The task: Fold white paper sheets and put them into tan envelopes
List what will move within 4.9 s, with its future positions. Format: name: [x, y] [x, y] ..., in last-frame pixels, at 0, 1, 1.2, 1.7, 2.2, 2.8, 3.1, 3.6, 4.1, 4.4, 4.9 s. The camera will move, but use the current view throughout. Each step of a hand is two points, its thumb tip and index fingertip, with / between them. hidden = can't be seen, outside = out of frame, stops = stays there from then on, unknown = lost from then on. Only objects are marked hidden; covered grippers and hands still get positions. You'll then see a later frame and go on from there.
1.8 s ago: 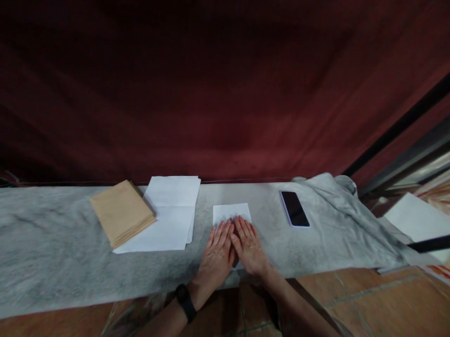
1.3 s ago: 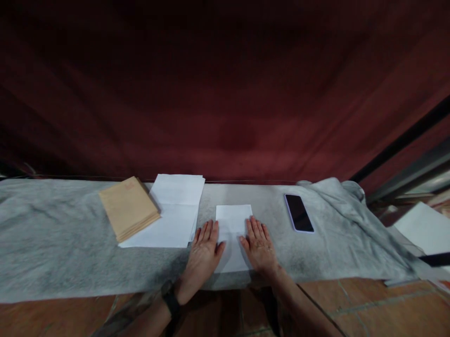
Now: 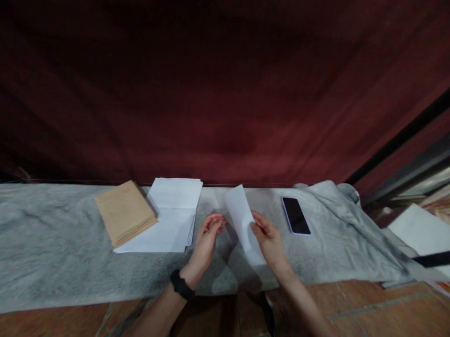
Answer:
folded white paper sheet: [244, 223] [233, 235] [236, 239] [235, 241] [236, 242] [241, 234] [270, 211] [241, 227] [236, 228] stops
left hand: [223, 219]/[222, 217] [215, 215]/[218, 206] [237, 235]/[237, 220] [233, 242]/[232, 223] unknown
right hand: [252, 225]/[247, 214] [256, 236]/[258, 235] [262, 238]/[260, 233] [239, 238]/[240, 222] [262, 230]/[263, 224] [263, 223]/[267, 231] [280, 212]/[278, 212] [247, 219]/[245, 220] [238, 225]/[236, 228] [238, 232]/[234, 234] [246, 232]/[245, 234]

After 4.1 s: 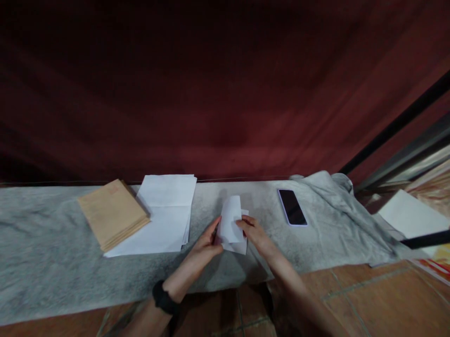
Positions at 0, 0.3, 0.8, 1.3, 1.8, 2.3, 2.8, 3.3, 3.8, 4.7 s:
right hand: [235, 221]/[233, 224] [235, 228]/[231, 229] [244, 227]/[243, 228] [244, 221]/[247, 224] [250, 217]/[252, 220] [247, 215]/[242, 211] [242, 220]/[238, 212] [231, 243]/[230, 224] [243, 243]/[246, 222] [234, 240]/[233, 222]

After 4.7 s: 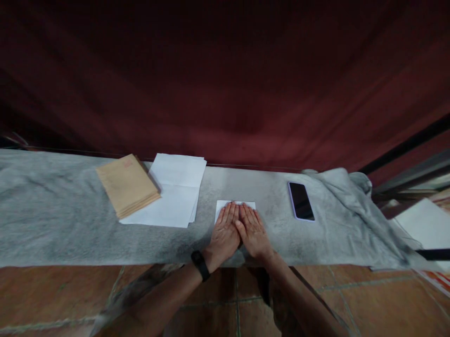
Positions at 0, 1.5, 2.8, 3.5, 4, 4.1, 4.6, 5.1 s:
folded white paper sheet: [236, 214] [238, 216] [236, 216] [236, 216] [237, 216] [237, 216] [237, 214] [246, 198]
left hand: [238, 225]/[240, 207] [232, 220]/[222, 202] [256, 261]/[261, 234] [255, 262]/[260, 235] [238, 234]/[235, 213] [236, 234]/[233, 213] [227, 227]/[235, 223] [235, 210]/[235, 203]
right hand: [238, 224]/[239, 207] [242, 230]/[245, 211] [257, 209]/[257, 197] [257, 206]/[260, 193] [247, 228]/[247, 210] [247, 229]/[249, 210] [246, 232]/[243, 213] [252, 208]/[246, 203]

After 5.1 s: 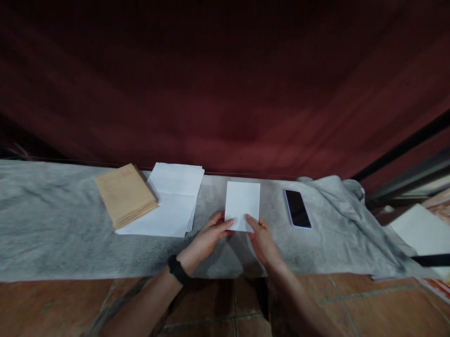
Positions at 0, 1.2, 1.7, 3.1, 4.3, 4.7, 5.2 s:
folded white paper sheet: [243, 206] [233, 224] stops
smartphone in lilac case: [297, 209] [297, 209] [297, 209] [302, 204] [311, 213] stops
left hand: [232, 218]/[232, 211] [219, 214]/[224, 203] [237, 230]/[234, 212] [235, 228]/[233, 212] [225, 227]/[218, 210] [221, 225]/[214, 207] [232, 235]/[234, 216]
right hand: [248, 216]/[243, 212] [249, 232]/[251, 216] [243, 223]/[243, 211] [296, 213]/[317, 205] [243, 227]/[247, 210] [243, 228]/[248, 211] [232, 230]/[233, 213]

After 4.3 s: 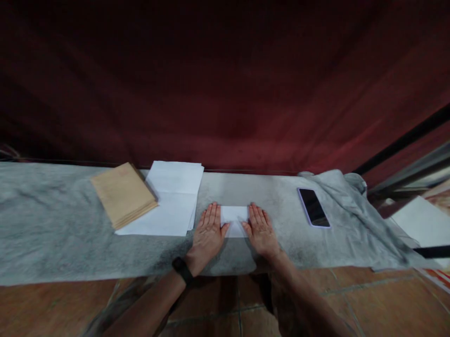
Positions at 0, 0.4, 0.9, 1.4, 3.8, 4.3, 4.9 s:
left hand: [227, 225]/[219, 208] [222, 222]/[215, 205] [234, 232]/[236, 213] [231, 235]/[223, 211] [218, 220]/[215, 202] [230, 223]/[233, 208] [227, 225]/[225, 206]
right hand: [245, 224]/[249, 207] [245, 225]/[250, 208] [234, 227]/[235, 210] [244, 228]/[248, 209] [246, 217]/[247, 212] [239, 217]/[239, 205] [236, 226]/[240, 208]

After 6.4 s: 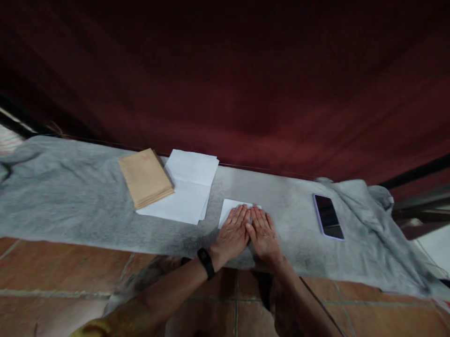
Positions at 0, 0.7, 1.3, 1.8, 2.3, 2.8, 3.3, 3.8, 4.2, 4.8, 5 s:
left hand: [248, 230]/[251, 212] [250, 230]/[252, 214] [240, 216]/[236, 200] [248, 224]/[252, 207] [244, 221]/[247, 204] [241, 217]/[235, 199] [240, 215]/[235, 196] [258, 245]/[260, 226] [262, 259]/[264, 233] [250, 237]/[253, 226] [244, 235]/[251, 228]
right hand: [249, 227]/[250, 211] [256, 225]/[257, 208] [257, 224]/[259, 209] [248, 223]/[249, 206] [247, 223]/[250, 207] [252, 224]/[258, 207] [259, 221]/[260, 206] [257, 221]/[255, 207] [258, 217]/[257, 203] [265, 212]/[263, 201] [267, 214]/[262, 202]

